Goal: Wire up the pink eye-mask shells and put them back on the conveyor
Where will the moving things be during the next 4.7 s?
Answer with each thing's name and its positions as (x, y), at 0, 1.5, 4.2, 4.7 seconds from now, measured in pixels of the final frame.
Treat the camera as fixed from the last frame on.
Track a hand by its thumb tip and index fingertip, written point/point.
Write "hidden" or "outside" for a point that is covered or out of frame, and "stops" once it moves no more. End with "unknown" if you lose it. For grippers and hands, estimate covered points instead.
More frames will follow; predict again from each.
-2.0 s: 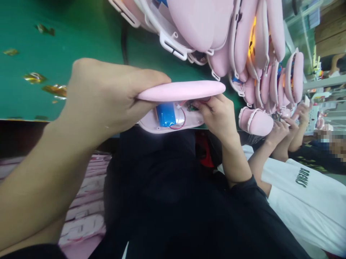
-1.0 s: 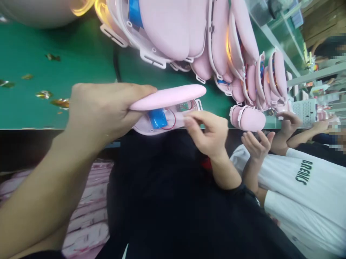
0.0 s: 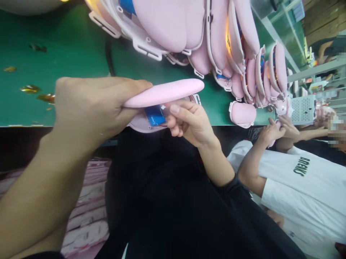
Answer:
left hand: (138, 91)/(150, 87) (144, 94)/(153, 94) unknown
right hand: (167, 102)/(162, 110) (189, 100)/(188, 105) unknown

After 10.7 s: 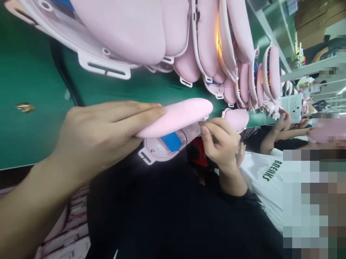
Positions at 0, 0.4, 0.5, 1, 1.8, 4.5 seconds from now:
pink eye-mask shell with padded cover and blue battery: (173, 126) (185, 130) (184, 129) (187, 125) (187, 124) (159, 124)
left hand: (145, 122)/(166, 113) (158, 135)/(173, 122) (159, 134)/(174, 121) (161, 123)/(181, 114) (156, 123)/(180, 116) (140, 122)/(150, 107)
right hand: (196, 126)/(191, 127) (192, 128)/(188, 127) (195, 126)/(192, 125) (195, 120)/(188, 120) (191, 132)/(188, 125) (204, 119)/(194, 113)

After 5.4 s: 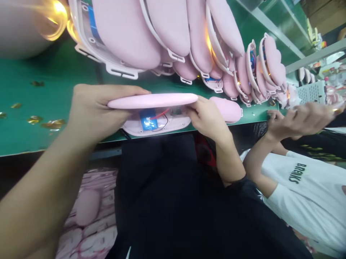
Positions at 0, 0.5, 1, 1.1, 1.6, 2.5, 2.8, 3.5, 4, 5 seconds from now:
left hand: (140, 101)/(149, 95) (139, 98)/(148, 94) (139, 96)/(149, 97) (138, 96)/(148, 97) (136, 95)/(149, 95) (136, 98)/(150, 99) (137, 99)/(150, 101) (139, 102)/(150, 103) (135, 102)/(148, 100) (134, 98)/(148, 100)
right hand: (187, 107)/(180, 109) (185, 106)/(176, 110) (181, 110)/(177, 111) (181, 110)/(177, 110) (180, 109)/(176, 110) (180, 106)/(178, 107) (182, 105)/(183, 113) (182, 110)/(178, 110) (180, 114)/(176, 111) (181, 106)/(176, 101)

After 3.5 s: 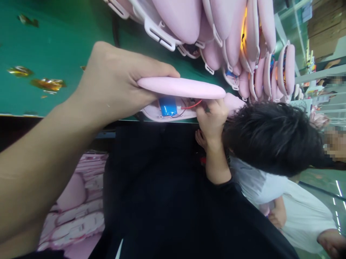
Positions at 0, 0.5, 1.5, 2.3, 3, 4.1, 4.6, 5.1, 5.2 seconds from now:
left hand: (172, 81)/(177, 85) (169, 80)/(176, 82) (170, 75)/(178, 82) (170, 75)/(178, 81) (167, 74)/(177, 83) unknown
right hand: (200, 101)/(195, 100) (197, 104)/(193, 100) (201, 96)/(194, 90) (201, 95)/(193, 92) (197, 99)/(192, 98) (186, 111)/(191, 107) (205, 100)/(200, 100) (211, 103)/(213, 108) (205, 106)/(205, 110)

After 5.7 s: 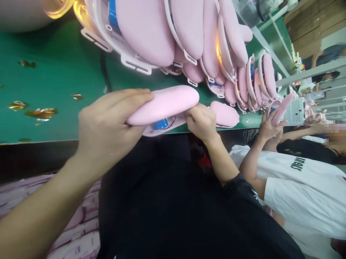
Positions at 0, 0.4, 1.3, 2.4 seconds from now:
pink eye-mask shell with padded cover and blue battery: (164, 109) (170, 109) (168, 108) (173, 112)
left hand: (142, 105)/(150, 92) (149, 101)/(160, 93) (146, 103)/(159, 94) (150, 111)/(170, 95)
right hand: (189, 110)/(182, 115) (187, 115)/(186, 120) (188, 112)/(185, 116) (188, 132)/(180, 119)

